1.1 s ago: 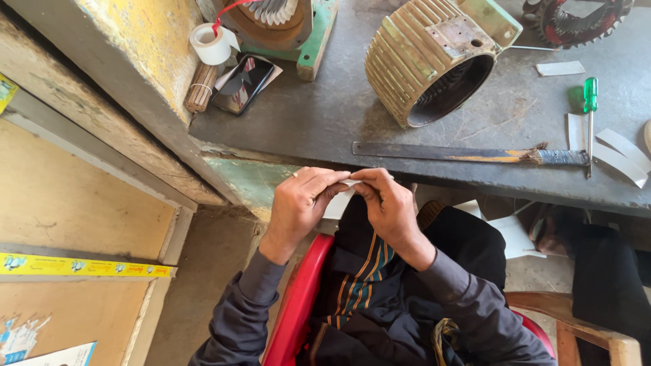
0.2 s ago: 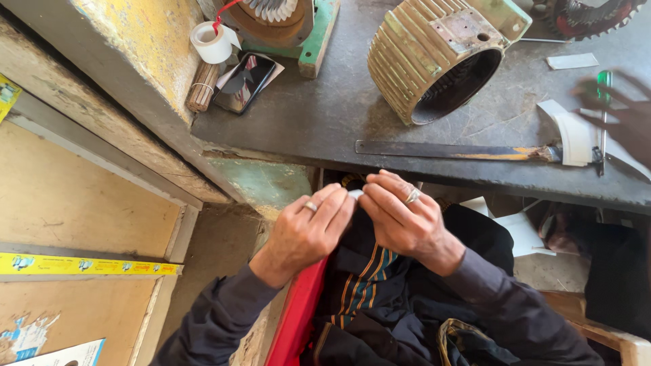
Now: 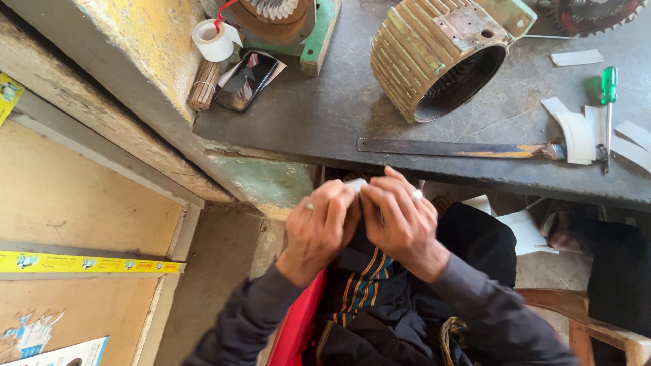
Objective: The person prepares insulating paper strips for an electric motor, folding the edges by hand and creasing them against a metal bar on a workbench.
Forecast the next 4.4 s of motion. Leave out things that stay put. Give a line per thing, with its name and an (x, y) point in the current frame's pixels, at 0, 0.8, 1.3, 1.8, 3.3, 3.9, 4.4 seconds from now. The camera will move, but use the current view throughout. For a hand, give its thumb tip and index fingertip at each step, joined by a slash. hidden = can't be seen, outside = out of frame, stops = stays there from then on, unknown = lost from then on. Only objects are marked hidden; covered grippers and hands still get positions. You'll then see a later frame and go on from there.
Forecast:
white insulating paper strip: (355, 186) (336, 203) (338, 134) (341, 137) (315, 134) stops
long metal saw blade with wrapped handle: (476, 150) (476, 150) (476, 150) (464, 148) (452, 147) stops
left hand: (353, 197)/(349, 189) (345, 177)/(346, 176) (343, 126)/(335, 123) (345, 128)/(336, 121) (341, 172)/(337, 141) stops
right hand: (367, 191)/(366, 186) (359, 185)/(355, 183) (355, 161)/(354, 142) (337, 165)/(348, 137) (348, 136)/(347, 125) (345, 129)/(350, 114) (348, 120)/(353, 105)

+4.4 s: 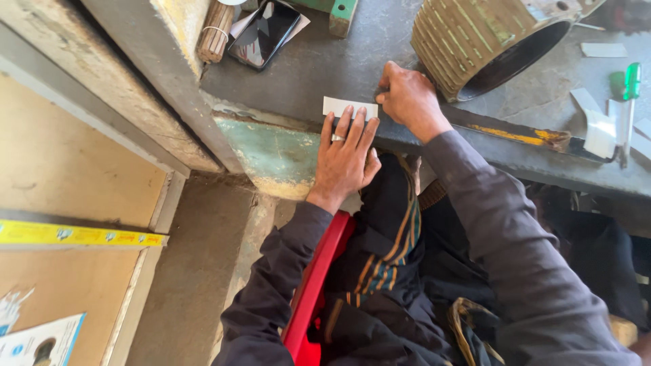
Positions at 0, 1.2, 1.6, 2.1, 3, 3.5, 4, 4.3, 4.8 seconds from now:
white insulating paper strip: (350, 108) (370, 117) (371, 113) stops
long metal saw blade with wrapped handle: (492, 130) (498, 134) (484, 126) (481, 120) (485, 110) (478, 107) (478, 109) (479, 104) (468, 105)
left hand: (373, 152)/(374, 118) (359, 113)/(372, 109) (358, 109)/(369, 108) (370, 105)/(369, 107) (360, 109)/(374, 101) (366, 105)/(369, 104) (361, 108)/(371, 100) (353, 115)/(372, 103) (362, 109)/(370, 103)
right hand: (379, 96)/(386, 80) (395, 122)/(386, 111) (395, 116)/(385, 105) (397, 120)/(386, 106) (400, 117)/(390, 106) (397, 118)/(384, 105) (395, 125)/(383, 115) (392, 109)/(385, 105) (392, 128)/(380, 117)

